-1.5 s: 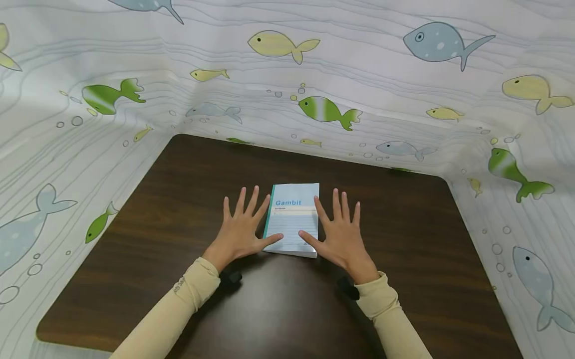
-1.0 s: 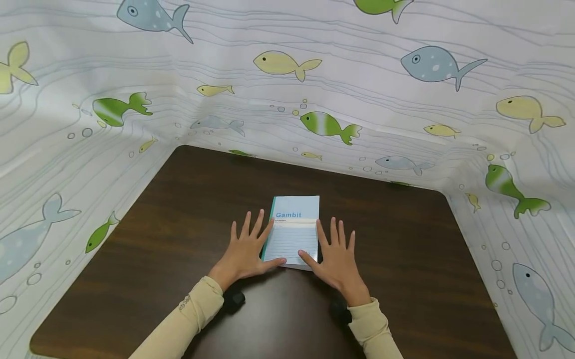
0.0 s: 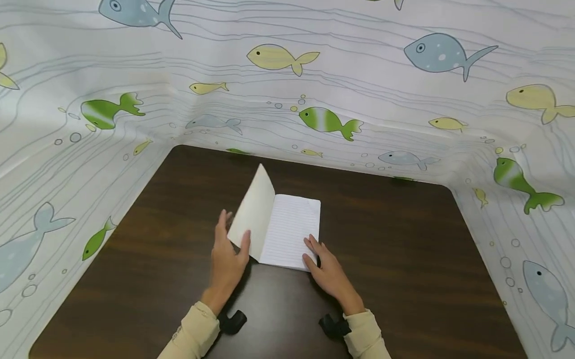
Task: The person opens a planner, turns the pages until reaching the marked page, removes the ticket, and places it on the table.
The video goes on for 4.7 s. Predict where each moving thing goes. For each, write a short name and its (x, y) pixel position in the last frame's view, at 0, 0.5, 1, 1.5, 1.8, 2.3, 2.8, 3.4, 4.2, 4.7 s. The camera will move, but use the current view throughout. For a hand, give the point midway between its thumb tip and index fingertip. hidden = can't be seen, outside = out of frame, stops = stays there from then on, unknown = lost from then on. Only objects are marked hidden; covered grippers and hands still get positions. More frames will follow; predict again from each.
left hand: (233, 223) (261, 240) (276, 250) (273, 247) (268, 244) (235, 223) (279, 252) (276, 250) (275, 246) (272, 246)
right hand: (302, 247) (304, 247) (306, 239) (297, 239) (293, 239) (299, 237) (301, 236) (308, 237) (298, 238) (300, 238)

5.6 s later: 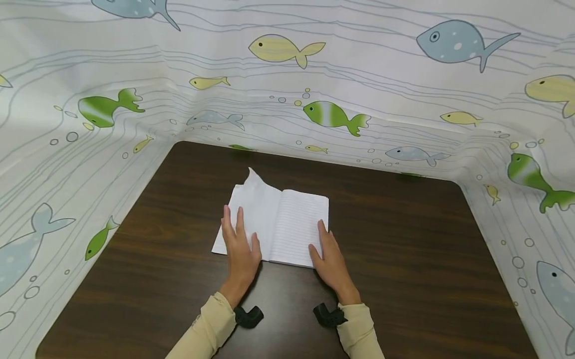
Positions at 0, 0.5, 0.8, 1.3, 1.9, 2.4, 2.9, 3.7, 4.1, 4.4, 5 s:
left hand: (244, 223) (285, 251) (285, 253) (286, 252) (284, 249) (278, 244) (276, 243) (272, 238) (253, 225) (254, 225) unknown
right hand: (311, 235) (310, 234) (310, 234) (311, 234) (313, 234) (307, 235) (310, 234) (320, 229) (315, 234) (314, 234) (319, 230)

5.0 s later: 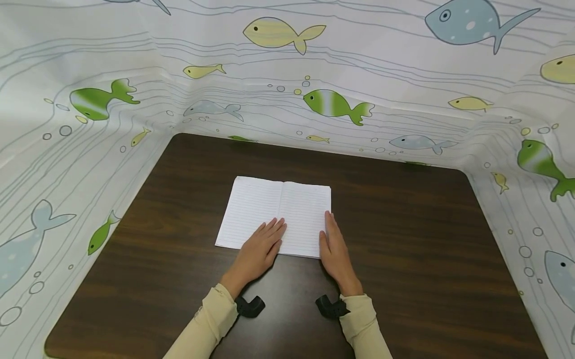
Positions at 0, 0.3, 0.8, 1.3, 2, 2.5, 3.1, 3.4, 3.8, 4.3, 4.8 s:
yellow paper ticket: hidden hidden hidden hidden hidden (295, 218) (295, 218) (296, 218) (305, 221) (306, 223) (357, 214)
right hand: (320, 223) (322, 224) (320, 226) (315, 226) (325, 224) (322, 226) (321, 226) (320, 226) (316, 227) (321, 223) (377, 219)

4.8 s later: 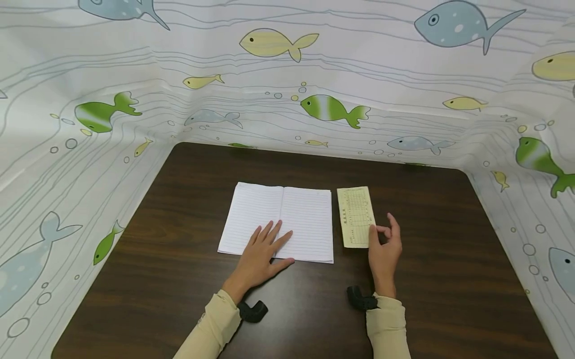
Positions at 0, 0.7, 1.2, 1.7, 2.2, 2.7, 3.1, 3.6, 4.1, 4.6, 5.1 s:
light blue notebook with lined pages: (279, 221) (279, 221) (279, 221) (279, 221) (279, 221) (279, 221) (279, 221) (279, 221) (279, 223) (284, 222) (305, 228)
yellow paper ticket: (357, 216) (366, 227) (366, 227) (367, 228) stops
right hand: (377, 221) (385, 232) (386, 232) (384, 233) (369, 234) (374, 231) (341, 234) (308, 247) (309, 245) (311, 245) (322, 232)

